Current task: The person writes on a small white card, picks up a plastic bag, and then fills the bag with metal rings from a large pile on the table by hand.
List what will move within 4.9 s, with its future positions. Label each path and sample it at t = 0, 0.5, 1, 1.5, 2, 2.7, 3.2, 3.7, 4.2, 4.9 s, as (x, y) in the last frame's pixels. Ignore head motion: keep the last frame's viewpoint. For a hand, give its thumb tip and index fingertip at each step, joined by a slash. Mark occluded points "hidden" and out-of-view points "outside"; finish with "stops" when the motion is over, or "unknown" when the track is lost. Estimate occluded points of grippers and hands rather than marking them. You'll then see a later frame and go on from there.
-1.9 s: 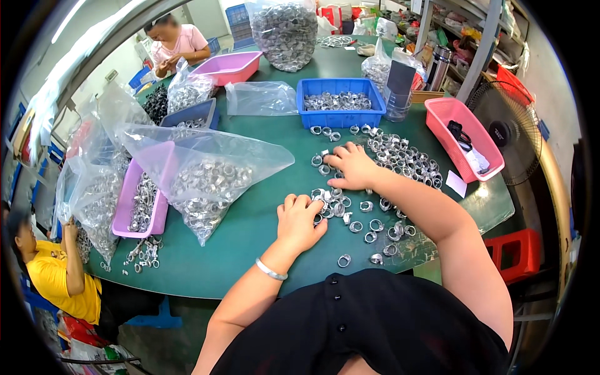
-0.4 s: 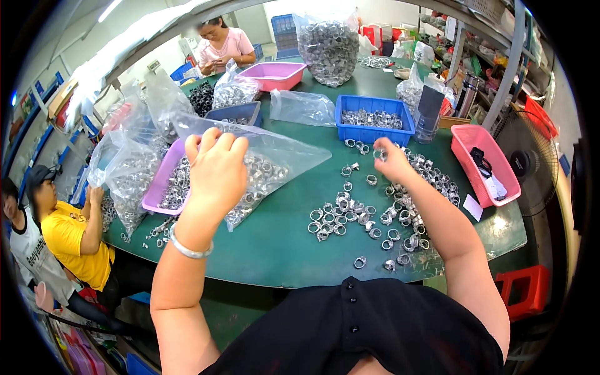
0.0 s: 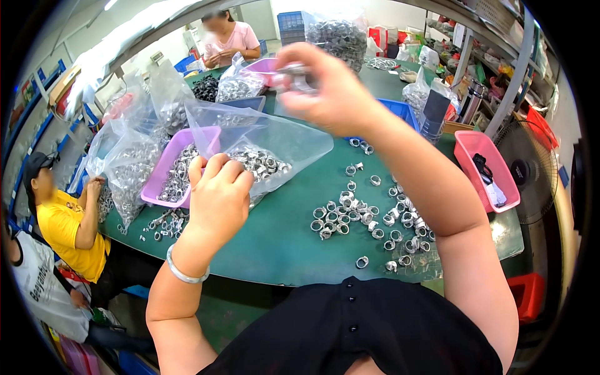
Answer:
clear plastic bag of rings: (255, 155) (253, 183) (261, 177) (260, 165) (264, 163) (263, 167) (272, 185) (272, 185) (257, 171) (241, 155)
handful of metal rings: hidden hidden hidden (341, 207) (350, 200) (270, 122) hidden hidden hidden hidden
handful of metal rings: hidden hidden hidden hidden hidden (379, 219) (379, 219) (375, 217) (308, 130) hidden
left hand: (238, 185)/(244, 180) (236, 192)/(240, 188) (271, 258)/(275, 231) (224, 171)/(230, 168) (248, 200)/(249, 190) (250, 192)/(253, 187) (254, 211)/(247, 204) (240, 256)/(244, 231) (225, 185)/(235, 181) (178, 103)/(185, 101)
right hand: (281, 101)/(273, 73) (300, 133)/(293, 116) (342, 240)/(329, 206) (345, 213)/(335, 201) (356, 201)/(346, 190) (273, 143)/(256, 113) (366, 231)/(358, 197) (375, 215)/(366, 208) (295, 137)/(277, 127) (243, 116)/(243, 106)

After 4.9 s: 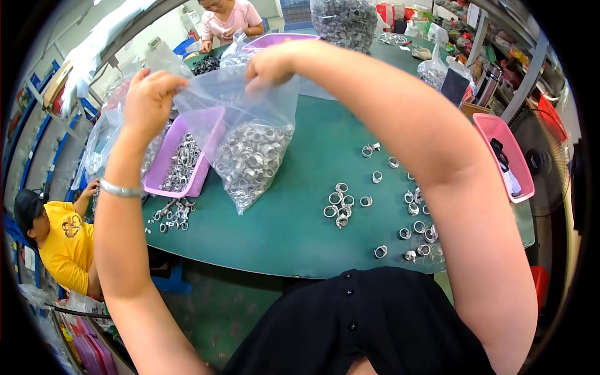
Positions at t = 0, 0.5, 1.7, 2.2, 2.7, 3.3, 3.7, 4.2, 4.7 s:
clear plastic bag of rings: (246, 139) (251, 140) (262, 138) stops
handful of metal rings: hidden hidden hidden (411, 195) (415, 183) (425, 178) (440, 161) (319, 75) (228, 88)
handful of metal rings: hidden hidden hidden (393, 199) (399, 192) (396, 190) (394, 182) (369, 175) (332, 197)
left hand: (172, 86)/(179, 84) (182, 138)/(194, 133) (399, 231)/(401, 179) (395, 212)/(400, 185) (400, 207)/(402, 184) (398, 201)/(399, 183) (400, 192)/(400, 178) (380, 161)/(379, 162) (342, 174)/(345, 176)
right hand: (246, 95)/(245, 84) (276, 53)/(269, 49) (398, 217)/(402, 186) (407, 217)/(406, 196) (414, 206)/(408, 188) (423, 184)/(417, 175) (434, 162)/(428, 153) (297, 64)/(276, 57) (230, 101)/(215, 96)

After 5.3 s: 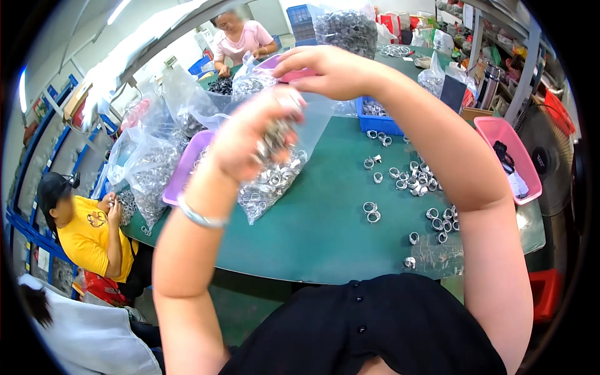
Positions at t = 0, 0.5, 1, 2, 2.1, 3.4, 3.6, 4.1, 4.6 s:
clear plastic bag of rings: (277, 164) (277, 164) (255, 155) (257, 144) (260, 143) (264, 152) stops
handful of metal rings: (276, 136) (224, 124) hidden hidden hidden hidden hidden hidden hidden
handful of metal rings: hidden hidden hidden hidden hidden hidden (409, 230) (415, 228) (409, 215)
left hand: (289, 98)/(297, 100) (252, 122)/(252, 127) (241, 110)/(227, 80) (249, 65)/(241, 61) (255, 65)/(247, 59) (402, 273)/(414, 218) (415, 263)/(424, 220) (420, 241)/(420, 228) (415, 230)/(418, 205)
right hand: (293, 86)/(272, 75) (438, 181)/(429, 166) (453, 222)/(461, 181) (420, 232)/(419, 198) (418, 232)/(418, 197) (417, 223)/(412, 205) (419, 221)/(417, 205) (421, 217)/(422, 201) (427, 215)/(423, 198)

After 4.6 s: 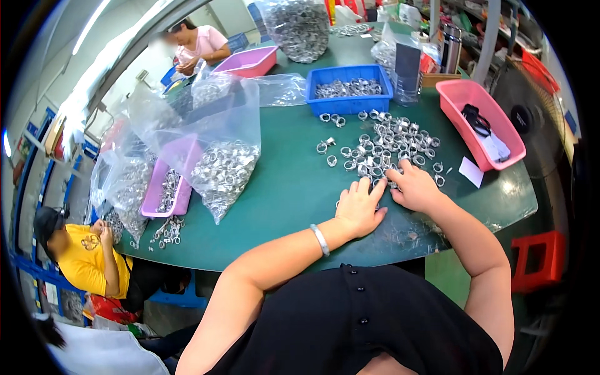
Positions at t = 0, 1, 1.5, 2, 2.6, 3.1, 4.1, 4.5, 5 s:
handful of metal rings: (397, 180) (394, 144) (204, 95) hidden hidden hidden hidden hidden hidden
handful of metal rings: (373, 195) (366, 202) (371, 201) (369, 203) (292, 189) (206, 97) hidden hidden hidden
left hand: (382, 209)/(381, 183) (373, 210)/(366, 200) (376, 209)/(370, 202) (375, 209)/(368, 203) (300, 193)/(292, 184) (220, 99)/(208, 101) (350, 217)/(352, 160) (362, 205)/(367, 162) (370, 205)/(362, 164)
right hand: (395, 193)/(388, 175) (385, 137)/(381, 126) (186, 112)/(188, 95) (254, 139)/(255, 132) (319, 145)/(316, 136) (317, 143)/(318, 130) (373, 199)/(368, 161) (383, 200)/(372, 169) (374, 199)/(369, 166)

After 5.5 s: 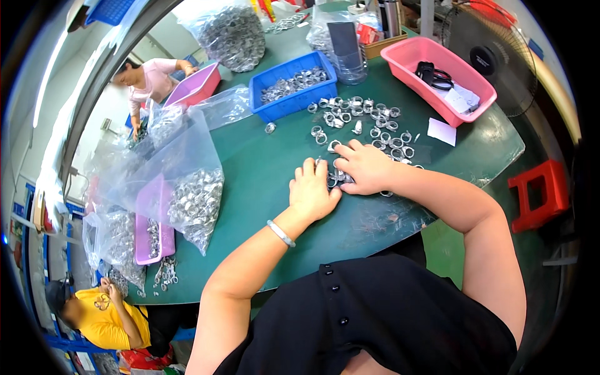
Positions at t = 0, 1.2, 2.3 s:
handful of metal rings: (345, 171) (344, 154) (321, 113)
left hand: (334, 189)/(324, 161) (334, 192)/(328, 172) (349, 198)/(337, 178)
right hand: (346, 186)/(342, 165) (347, 169)/(338, 152) (303, 109)/(293, 105)

